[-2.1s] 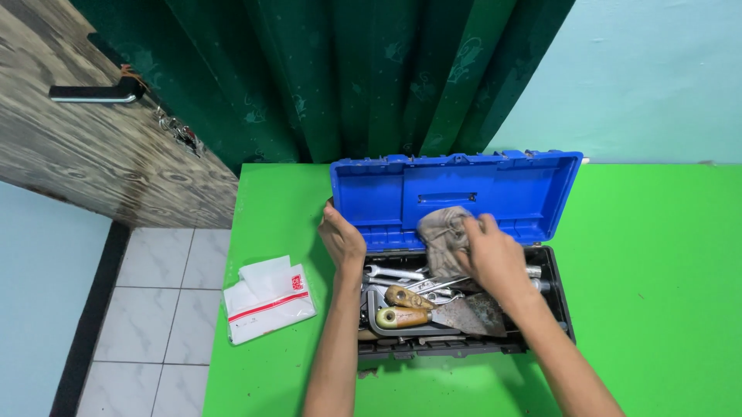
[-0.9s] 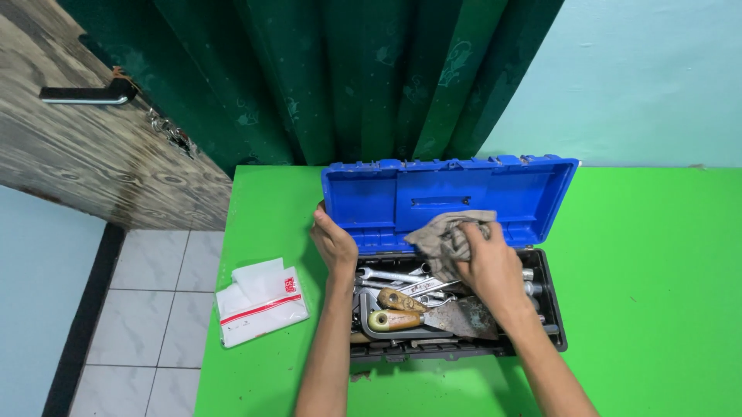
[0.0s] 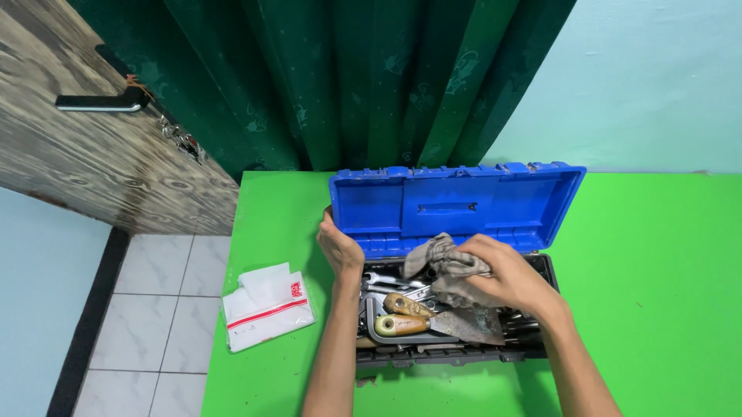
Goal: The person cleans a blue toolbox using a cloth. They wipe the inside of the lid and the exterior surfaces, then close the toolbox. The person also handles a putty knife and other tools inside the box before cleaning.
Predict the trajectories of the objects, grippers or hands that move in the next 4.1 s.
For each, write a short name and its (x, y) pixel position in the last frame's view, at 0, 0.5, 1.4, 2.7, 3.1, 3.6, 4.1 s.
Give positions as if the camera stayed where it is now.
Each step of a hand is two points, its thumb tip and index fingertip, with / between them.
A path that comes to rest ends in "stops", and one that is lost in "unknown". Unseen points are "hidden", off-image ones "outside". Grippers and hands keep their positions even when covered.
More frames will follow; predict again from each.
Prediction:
blue toolbox with black base and handle: (454, 266) (459, 282) (462, 311) stops
gray striped cloth: (451, 269) (576, 332) (558, 391) (509, 339) (445, 344) (491, 342) (435, 353)
left hand: (323, 230)/(349, 209) (310, 225)/(352, 209) (397, 361)/(356, 298) (439, 346)/(419, 303) (423, 318)/(422, 283) (478, 390)/(456, 328) (412, 369)/(412, 362)
right hand: (468, 279)/(453, 262) (614, 317)/(604, 275) (586, 365)/(580, 340) (515, 344)/(552, 314) (443, 356)/(457, 322) (496, 344)/(517, 325) (446, 360)/(452, 338)

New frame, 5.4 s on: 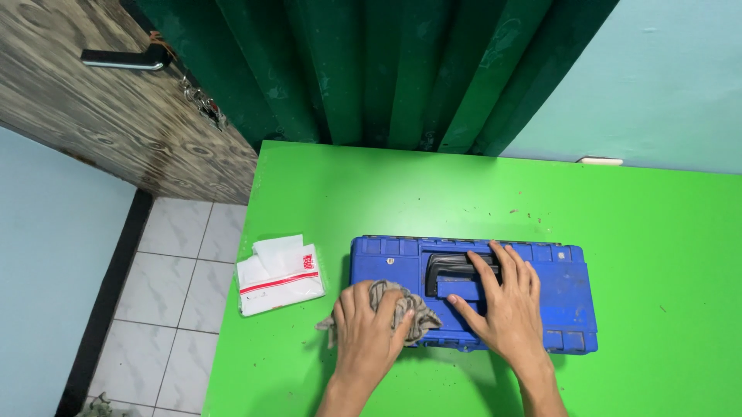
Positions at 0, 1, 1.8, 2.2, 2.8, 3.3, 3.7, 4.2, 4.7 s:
gray striped cloth: (390, 312) (395, 260) (396, 269) (392, 278) (391, 308) (392, 309) (391, 286) (393, 322) (390, 277)
left hand: (409, 313)/(397, 295) (405, 256)/(398, 238) (417, 268)/(413, 247) (406, 292)/(401, 270) (408, 302)/(405, 282) (407, 318)/(398, 296) (408, 276)/(400, 260) (415, 329)/(405, 306) (415, 258)/(402, 245)

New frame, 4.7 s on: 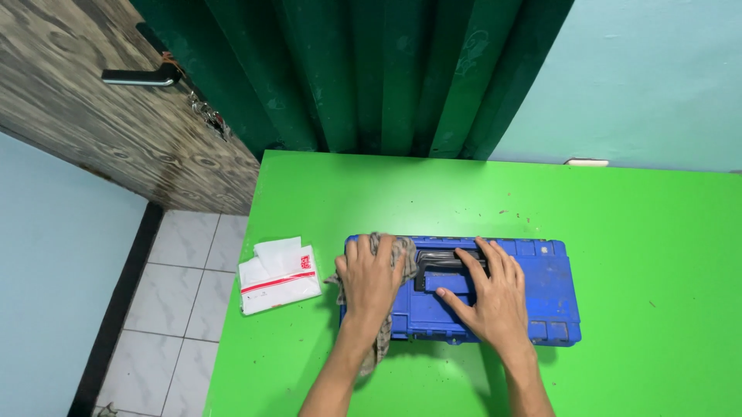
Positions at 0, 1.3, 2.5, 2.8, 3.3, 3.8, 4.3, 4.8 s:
gray striped cloth: (380, 271) (377, 316) (374, 297) (374, 284) (377, 306) (384, 277) (378, 324) (400, 321)
left hand: (403, 253)/(391, 241) (400, 321)/(385, 307) (394, 283)/(380, 273) (388, 262)/(375, 253) (399, 293)/(385, 285) (399, 256)/(389, 238) (398, 324)/(388, 315) (419, 314)/(412, 317)
right hand: (440, 290)/(459, 250) (440, 288)/(459, 249) (441, 290)/(459, 251) (441, 292)/(460, 253) (440, 290)/(459, 251) (488, 289)/(514, 257) (542, 291)/(554, 268) (536, 306)/(550, 280)

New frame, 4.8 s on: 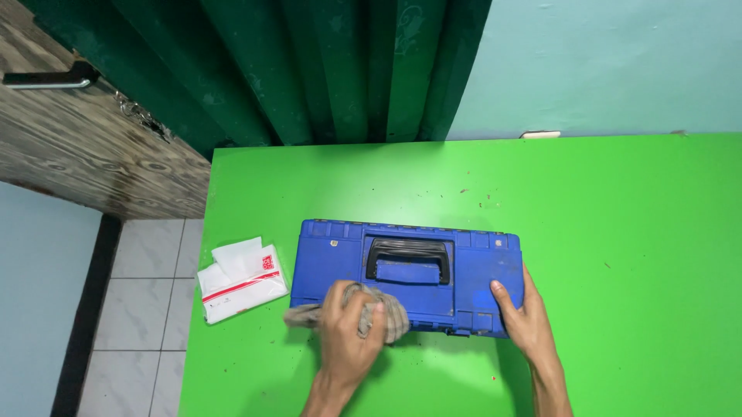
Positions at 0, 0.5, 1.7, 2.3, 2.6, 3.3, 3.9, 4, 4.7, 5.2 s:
gray striped cloth: (362, 313) (492, 326) (461, 285) (487, 288) (491, 243) (477, 279) (481, 233) (480, 245) (477, 264) (481, 258)
left hand: (379, 304)/(374, 307) (444, 337)/(450, 280) (431, 290)/(419, 249) stops
right hand: (496, 283)/(509, 255) (533, 331)/(538, 305) (442, 309)/(455, 292) (478, 303)/(495, 284) (483, 253)/(485, 231) (476, 291)/(484, 255) (463, 241)/(479, 212) (462, 258)/(476, 230) (457, 275)/(475, 249) (465, 257)/(482, 233)

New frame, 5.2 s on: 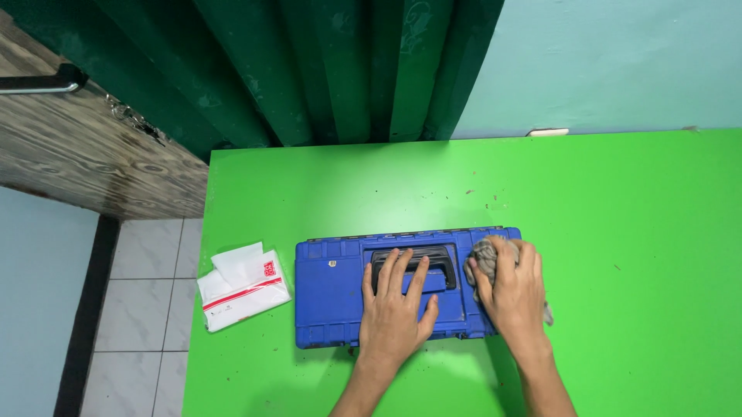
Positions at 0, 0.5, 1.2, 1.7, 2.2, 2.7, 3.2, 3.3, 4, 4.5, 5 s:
gray striped cloth: (490, 264) (491, 315) (486, 303) (488, 245) (497, 289) (494, 327) (509, 319) (492, 324) (524, 338) (533, 319) (526, 294)
right hand: (473, 262)/(491, 239) (479, 335)/(489, 303) (467, 325)/(485, 291) (473, 260)/(485, 230) (479, 296)/(500, 268) (474, 333)/(493, 324) (498, 321)/(523, 319) (474, 326)/(496, 326) (502, 342)/(528, 340) (528, 315)/(553, 316) (515, 285)/(538, 266)

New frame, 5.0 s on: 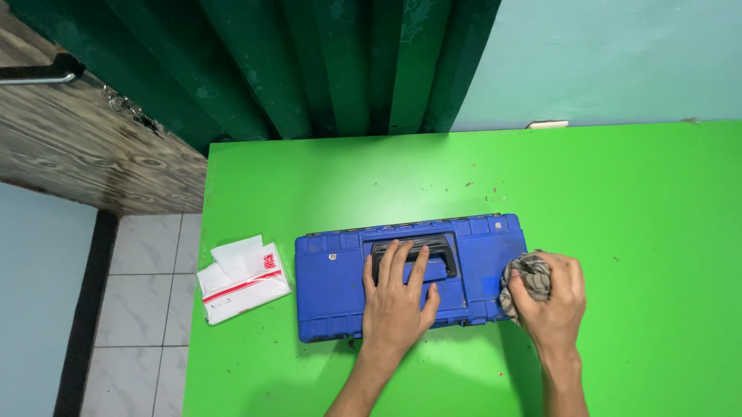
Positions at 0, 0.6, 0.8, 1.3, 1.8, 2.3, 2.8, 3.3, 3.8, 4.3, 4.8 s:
gray striped cloth: (525, 284) (498, 341) (481, 352) (468, 355) (470, 355) (470, 350) (510, 325) (501, 255) (503, 263) (505, 279) (495, 304)
left hand: (433, 286)/(425, 249) (434, 287)/(426, 250) (434, 287)/(427, 250) (436, 287)/(429, 249) (436, 286)/(428, 249) (435, 286)/(427, 249) (440, 290)/(428, 252) (438, 290)/(427, 250) (432, 290)/(428, 271) (418, 282)/(421, 246) (421, 280)/(415, 242)
right hand: (515, 274)/(537, 256) (474, 350)/(496, 339) (480, 333)/(485, 330) (481, 323)/(474, 337) (476, 331)/(470, 329) (474, 327)/(478, 330) (517, 319)/(531, 304) (486, 258)/(506, 233) (490, 268)/(510, 240) (491, 280)/(507, 253) (484, 315)/(492, 288)

